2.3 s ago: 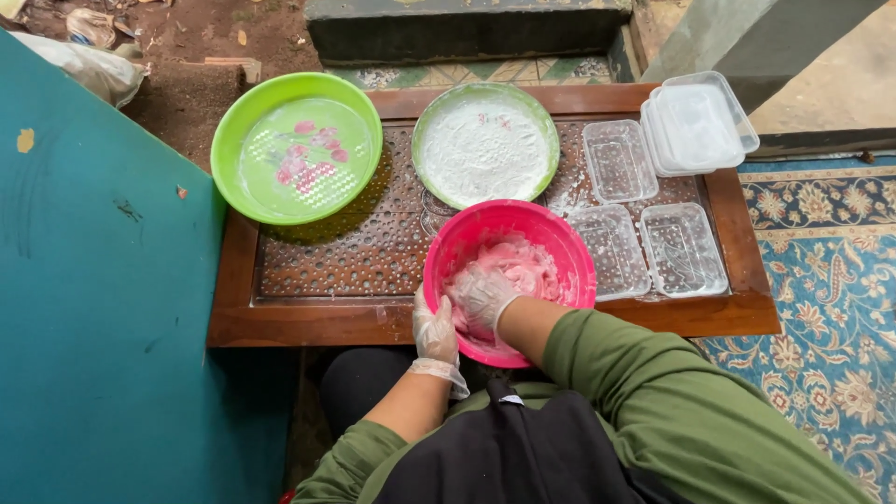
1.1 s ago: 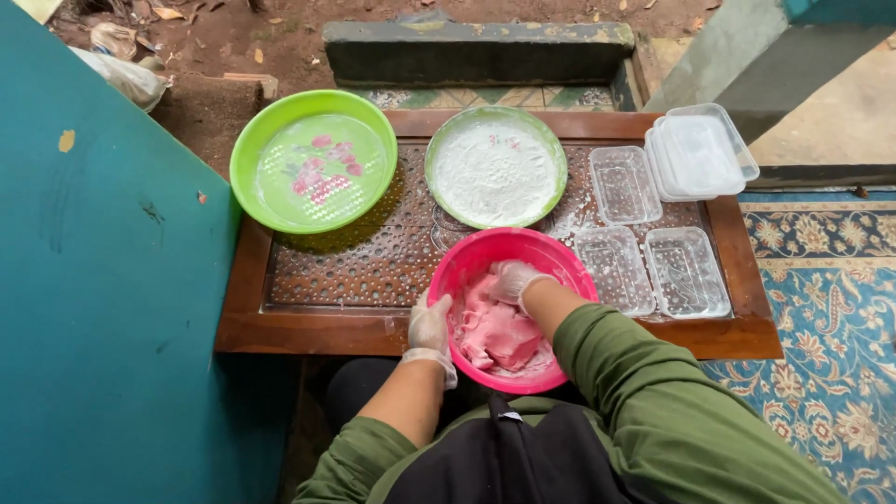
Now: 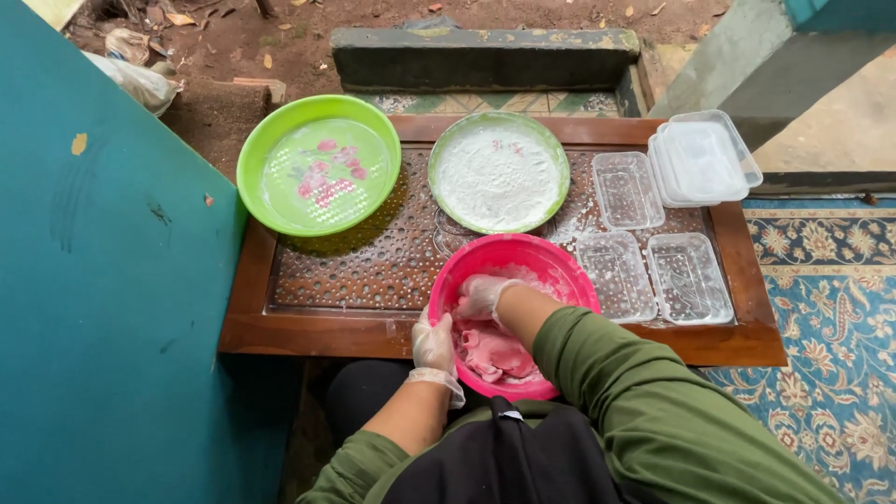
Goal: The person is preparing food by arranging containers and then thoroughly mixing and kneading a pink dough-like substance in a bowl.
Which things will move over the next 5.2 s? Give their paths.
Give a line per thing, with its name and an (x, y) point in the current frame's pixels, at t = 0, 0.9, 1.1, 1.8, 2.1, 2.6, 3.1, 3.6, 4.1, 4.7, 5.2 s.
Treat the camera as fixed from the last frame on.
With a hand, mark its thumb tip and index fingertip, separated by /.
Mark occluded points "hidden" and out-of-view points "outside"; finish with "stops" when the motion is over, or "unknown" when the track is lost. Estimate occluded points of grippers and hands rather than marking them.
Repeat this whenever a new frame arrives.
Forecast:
pink plastic mixing bowl: (514, 316) (513, 301) (515, 301) (521, 319) (521, 316) (523, 317) (521, 321) (517, 295) (508, 298) (511, 301) (512, 308)
mass of pink dough: (501, 340) (507, 307) (509, 304) (514, 330) (520, 312) (525, 311) (515, 323) (507, 298) (501, 312) (514, 300) (501, 318)
left hand: (455, 308)/(448, 295) (464, 311)/(448, 292) (467, 326)/(451, 307) (459, 314)/(450, 282) (460, 298)/(453, 277) (462, 299)/(456, 278) (465, 300)/(459, 274) (472, 298)/(448, 279) (452, 294)/(439, 265) stops
right hand: (451, 317)/(463, 311) (494, 368)/(476, 319) (487, 343)/(476, 312) (513, 312)/(501, 274) (479, 358)/(461, 319) (469, 315)/(467, 317) (536, 349)/(534, 332) (500, 316)/(510, 314) (516, 299)/(501, 261) (463, 313)/(465, 306) (483, 300)/(487, 276)

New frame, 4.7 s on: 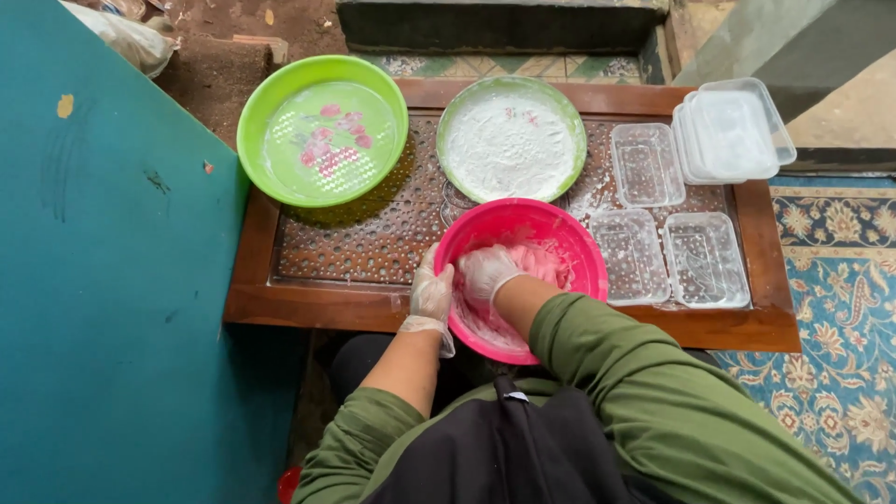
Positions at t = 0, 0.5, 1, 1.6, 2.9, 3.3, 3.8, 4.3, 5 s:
pink plastic mixing bowl: (519, 280) (520, 287) (521, 282) (515, 281) (524, 284) (532, 304) (525, 305) (520, 301) (519, 287)
mass of pink dough: (522, 279) (509, 297) (516, 288) (506, 289) (521, 287) (522, 312) (518, 301) (515, 312) (518, 280)
left hand: (454, 263)/(446, 242) (457, 267)/(450, 242) (458, 267)/(449, 242) (455, 269)/(447, 243) (460, 267)/(458, 244) (481, 264)/(482, 235) (479, 288)/(462, 269) (462, 287)/(452, 271) (465, 271)/(458, 264)
right hand: (470, 290)/(472, 283) (490, 279)/(496, 254) (458, 277)/(477, 271) (514, 246)/(513, 236) (478, 273)/(476, 272) (512, 295)/(497, 255) (499, 331)/(472, 297) (474, 298)/(478, 277) (473, 321)/(467, 285)

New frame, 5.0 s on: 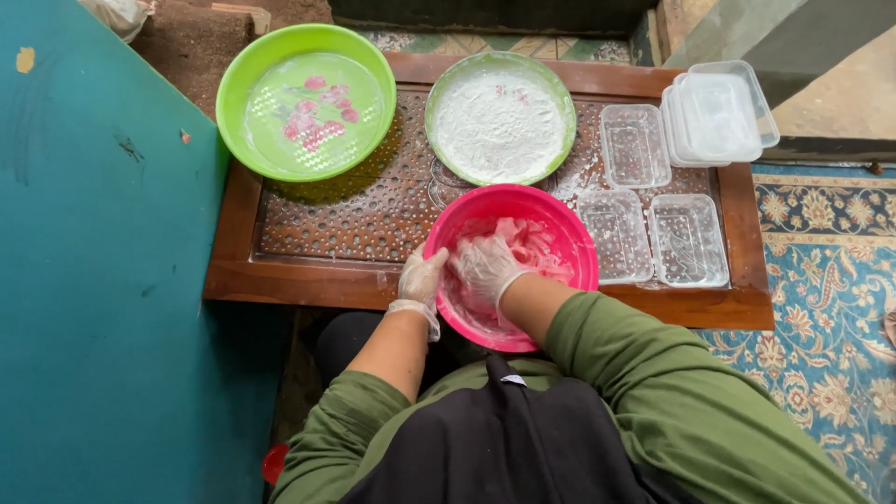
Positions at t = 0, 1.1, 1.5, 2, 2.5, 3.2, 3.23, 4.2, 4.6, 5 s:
pink plastic mixing bowl: (511, 267) (512, 276) (513, 271) (524, 278) (523, 274) (523, 281) (522, 280) (508, 259) (523, 270) (523, 270)
mass of pink dough: (510, 260) (511, 269) (511, 279) (516, 277) (512, 273) (510, 282) stops
left hand: (458, 249)/(450, 243) (455, 268)/(441, 250) (454, 264)/(443, 247) (464, 271)/(453, 251) (464, 268)/(451, 250) (463, 267)/(454, 249) (464, 268)/(454, 249) (444, 255)/(417, 243) (572, 343)/(548, 320) (549, 339)/(531, 335)
right hand: (464, 301)/(459, 265) (487, 303)/(468, 290) (464, 280)/(460, 262) (511, 283)/(506, 232) (529, 307)/(525, 303) (532, 245)/(516, 209) (520, 251)/(511, 208) (606, 216)/(538, 193) (554, 219)/(538, 203) (553, 228)/(548, 203)

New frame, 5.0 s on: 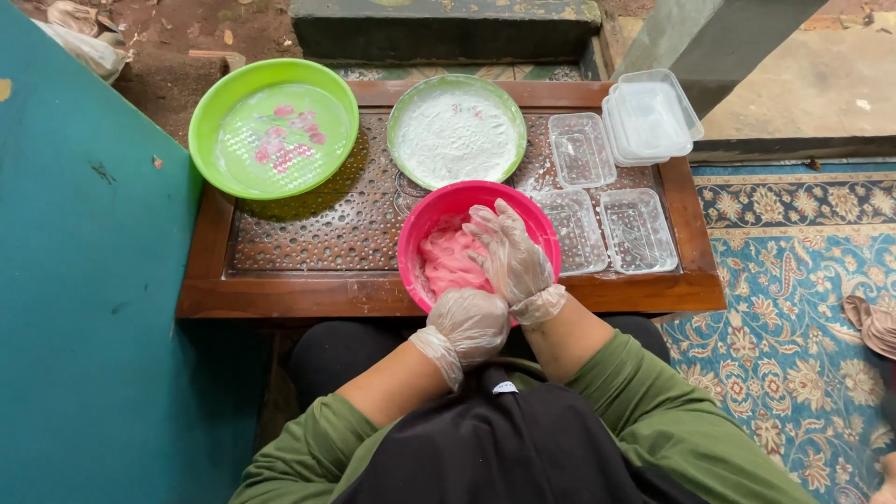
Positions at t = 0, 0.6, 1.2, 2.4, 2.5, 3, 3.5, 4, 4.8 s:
left hand: (509, 323)/(493, 321) (511, 327)/(483, 316) (526, 327)/(507, 332) (524, 322)/(504, 304) (517, 317)/(502, 300) (523, 335)/(516, 332) (508, 331)/(501, 319) (514, 336)/(487, 315) (450, 347)/(451, 321)
right hand: (504, 220)/(500, 200) (514, 213)/(504, 202) (525, 207)/(485, 188) (455, 266)/(462, 221) (453, 270)/(459, 226) (445, 261)/(448, 213) (450, 244)/(460, 199) (528, 192)/(495, 192) (494, 226)/(482, 222)

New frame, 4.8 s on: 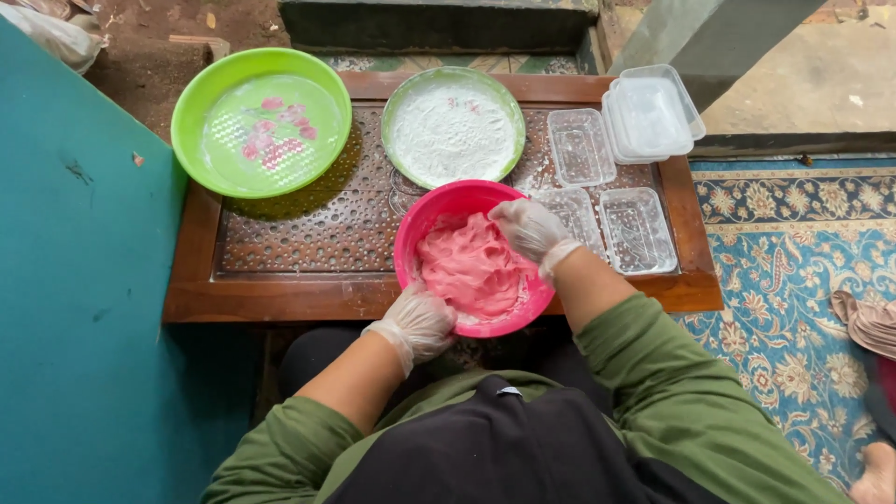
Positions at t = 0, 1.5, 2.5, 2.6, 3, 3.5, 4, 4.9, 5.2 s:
left hand: (455, 348)/(456, 321) (479, 330)/(489, 297) (438, 330)/(433, 324) (434, 320)/(431, 314) (419, 290)/(417, 282) (361, 298)/(361, 286) (419, 307)/(419, 290) (434, 328)/(438, 312) (439, 336)/(439, 312)
right hand: (501, 225)/(488, 221) (489, 252)/(481, 225) (550, 169)/(543, 165) (537, 172)/(533, 171) (515, 179)/(521, 174) (517, 183)/(526, 178) (582, 202)/(580, 191) (559, 275)/(562, 277) (573, 290)/(561, 262)

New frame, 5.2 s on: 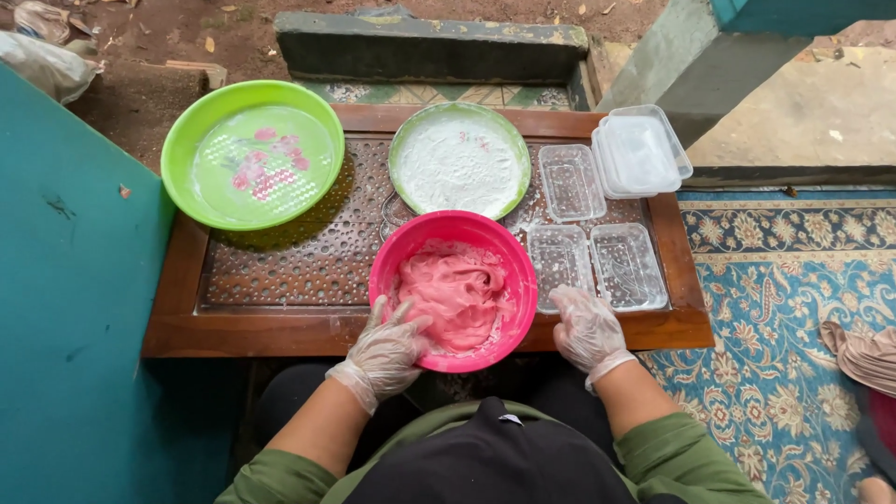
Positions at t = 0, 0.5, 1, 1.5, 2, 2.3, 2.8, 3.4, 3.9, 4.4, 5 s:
small piece of pink dough: hidden hidden hidden hidden (492, 264) (478, 275) (474, 266) (492, 265) (493, 270) (558, 239) (493, 259)
left hand: (426, 375)/(426, 349) (439, 375)/(425, 358) (447, 378)/(435, 358) (442, 375)/(434, 356) (452, 343)/(446, 303) (486, 300)/(484, 276) (468, 282)/(462, 271) (457, 297)/(460, 294) (456, 291)/(451, 287) (424, 302)/(415, 282) (473, 300)/(471, 272)
right hand: (561, 324)/(549, 296) (480, 277)/(483, 277) (478, 272)/(481, 270) (473, 280)/(462, 270) (492, 266)/(484, 247) (483, 281)/(476, 245) (465, 284)/(456, 259) (502, 280)/(487, 238) (487, 276)/(476, 260) (564, 236)/(567, 225) (500, 264)/(497, 239)

